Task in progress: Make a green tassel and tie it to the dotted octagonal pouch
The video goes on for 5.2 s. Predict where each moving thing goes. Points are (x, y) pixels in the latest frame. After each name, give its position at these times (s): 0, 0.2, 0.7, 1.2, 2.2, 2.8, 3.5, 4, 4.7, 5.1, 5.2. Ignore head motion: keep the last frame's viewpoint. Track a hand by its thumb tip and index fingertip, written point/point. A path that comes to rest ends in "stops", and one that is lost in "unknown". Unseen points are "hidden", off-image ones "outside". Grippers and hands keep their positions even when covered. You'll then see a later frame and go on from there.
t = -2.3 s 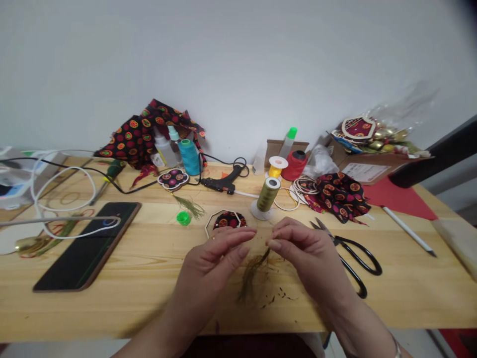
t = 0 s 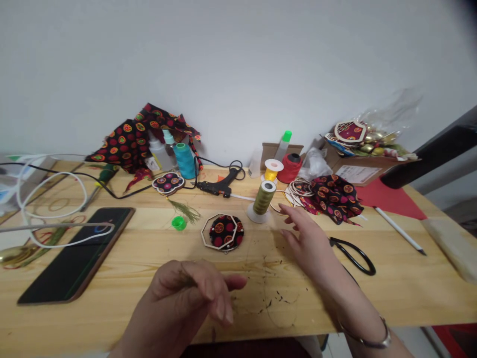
green thread tassel bundle: (203, 298) (213, 266) (226, 252) (237, 249) (243, 253) (245, 254) (250, 257) (251, 259) (249, 261) (258, 276) (258, 281)
single green thread strand: (274, 298) (273, 270) (260, 267) (260, 263) hidden hidden hidden hidden hidden hidden hidden
left hand: (224, 280)/(210, 302) (225, 259)/(224, 271) (238, 254)/(238, 258) (248, 251)/(248, 254) (251, 258)/(255, 254) (251, 258)/(255, 263) (255, 262)/(260, 270) (258, 266)/(265, 271) (257, 266)/(261, 274) (265, 276)/(267, 305) (267, 277)/(266, 309)
right hand: (287, 228)/(276, 208) (283, 255)/(276, 261) (278, 269)/(271, 277) (265, 262)/(266, 268) (248, 260)/(245, 263) (259, 261)/(253, 265) (255, 261)/(256, 268) (254, 255)/(257, 264) (257, 250)/(250, 260) (257, 282)/(247, 278) (258, 284)/(252, 282)

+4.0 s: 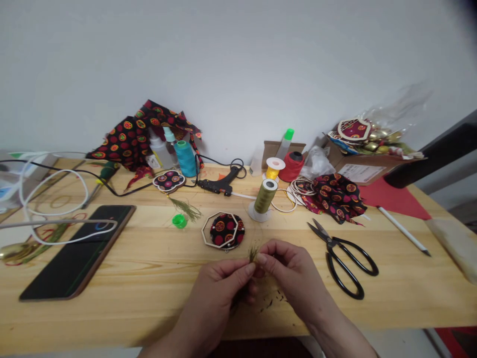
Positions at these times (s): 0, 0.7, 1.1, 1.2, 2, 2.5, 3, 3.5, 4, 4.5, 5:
green thread tassel bundle: (252, 258) (250, 260) (259, 275) (259, 280) (253, 258) (246, 248) (236, 242) (215, 237) (233, 246) (231, 248) (228, 247)
left hand: (259, 265)/(265, 270) (257, 265)/(262, 273) (266, 276)/(267, 304) (268, 277)/(267, 309) (259, 264)/(272, 272) (250, 245)/(256, 250) (244, 242)/(248, 242) (225, 239)/(219, 237) (242, 251)/(242, 260) (240, 249)/(238, 255) (229, 247)/(225, 247)
right hand: (255, 254)/(258, 263) (258, 249)/(251, 259) (258, 281)/(248, 277) (258, 283)/(252, 281) (256, 249)/(254, 255) (250, 249)/(236, 236) (253, 252)/(250, 261) (267, 240)/(263, 246) (256, 261)/(231, 235) (250, 256)/(240, 253) (264, 241)/(259, 246)

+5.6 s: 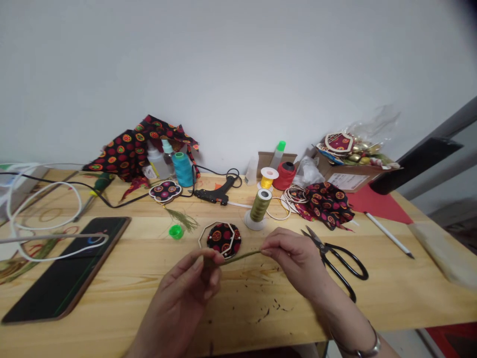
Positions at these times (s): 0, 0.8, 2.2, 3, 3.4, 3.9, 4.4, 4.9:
green thread tassel bundle: (227, 261) hidden (232, 241) (224, 233) (231, 248) (252, 266) (262, 279) (257, 283)
single green thread strand: hidden hidden hidden (269, 175) (272, 217) (275, 262) hidden hidden
left hand: (209, 260)/(215, 253) (251, 270)/(263, 251) (234, 242)/(236, 253) (224, 235)/(228, 245) (232, 248)/(235, 260) (259, 267)/(265, 279) (264, 279)/(279, 299) (261, 273)/(264, 299)
right hand: (264, 247)/(261, 255) (255, 263)/(249, 278) (245, 208)/(239, 217) (287, 156)/(280, 155) unknown

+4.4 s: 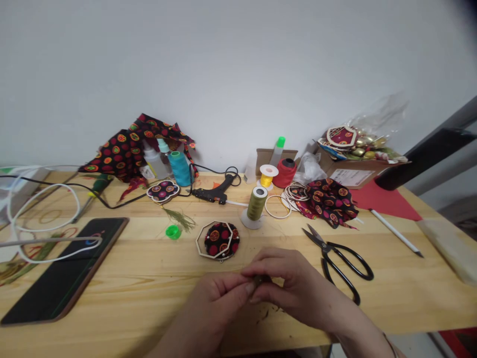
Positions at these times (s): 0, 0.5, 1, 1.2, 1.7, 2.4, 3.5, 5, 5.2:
green thread tassel bundle: (258, 281) (253, 285) (252, 273) (243, 266) (247, 268) (248, 274) (254, 283) (256, 283) (254, 288)
left hand: (260, 281)/(276, 303) (257, 275)/(261, 302) (252, 271)/(258, 287) (243, 265)/(249, 275) (254, 268)/(258, 272) (252, 271)/(253, 299) (255, 283)/(265, 300) (252, 286)/(258, 311) (252, 287)/(261, 311)
right hand: (250, 295)/(238, 281) (254, 286)/(245, 287) (268, 255)/(261, 256) (285, 247)/(279, 253) (245, 274)/(240, 270) (250, 270)/(256, 282) (256, 288)/(246, 262) (255, 302)/(244, 262) (247, 294)/(239, 285)

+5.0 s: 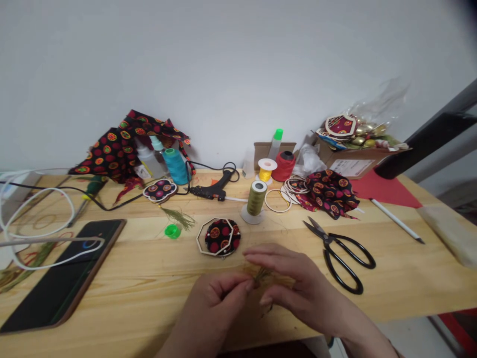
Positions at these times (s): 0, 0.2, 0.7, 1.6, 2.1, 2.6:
green thread tassel bundle: (259, 278) (256, 284) (256, 286) (244, 300) (249, 298) (253, 278)
left hand: (255, 281)/(261, 306) (255, 283)/(264, 306) (256, 282)/(267, 295) (225, 252)/(236, 233) (258, 274)/(262, 299) (259, 279)/(254, 295)
right hand: (258, 298)/(245, 258) (250, 290)/(241, 281) (260, 275)/(259, 286) (269, 271)/(270, 286) (264, 277)/(265, 294) (264, 259)/(260, 264)

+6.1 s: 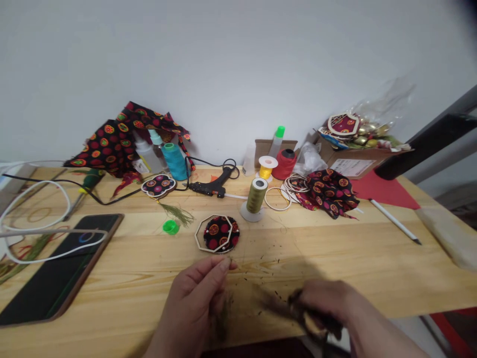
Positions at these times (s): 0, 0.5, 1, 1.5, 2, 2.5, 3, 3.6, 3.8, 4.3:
green thread tassel bundle: (221, 313) (221, 315) (219, 318) (221, 320) (220, 321) (221, 318) (229, 314) (234, 304) (235, 301) (238, 293)
single green thread strand: hidden (268, 262) (250, 269) (250, 267) (242, 269) (253, 263) (248, 274) (259, 270) (256, 271) (250, 275)
left hand: (231, 259)/(234, 268) (230, 259)/(233, 267) (229, 261)/(233, 268) (231, 260)/(235, 270) (230, 259)/(233, 267) (232, 258)/(234, 268) (244, 253)/(253, 257) (261, 281)/(270, 303) (260, 284)/(272, 303) (255, 259)/(256, 277)

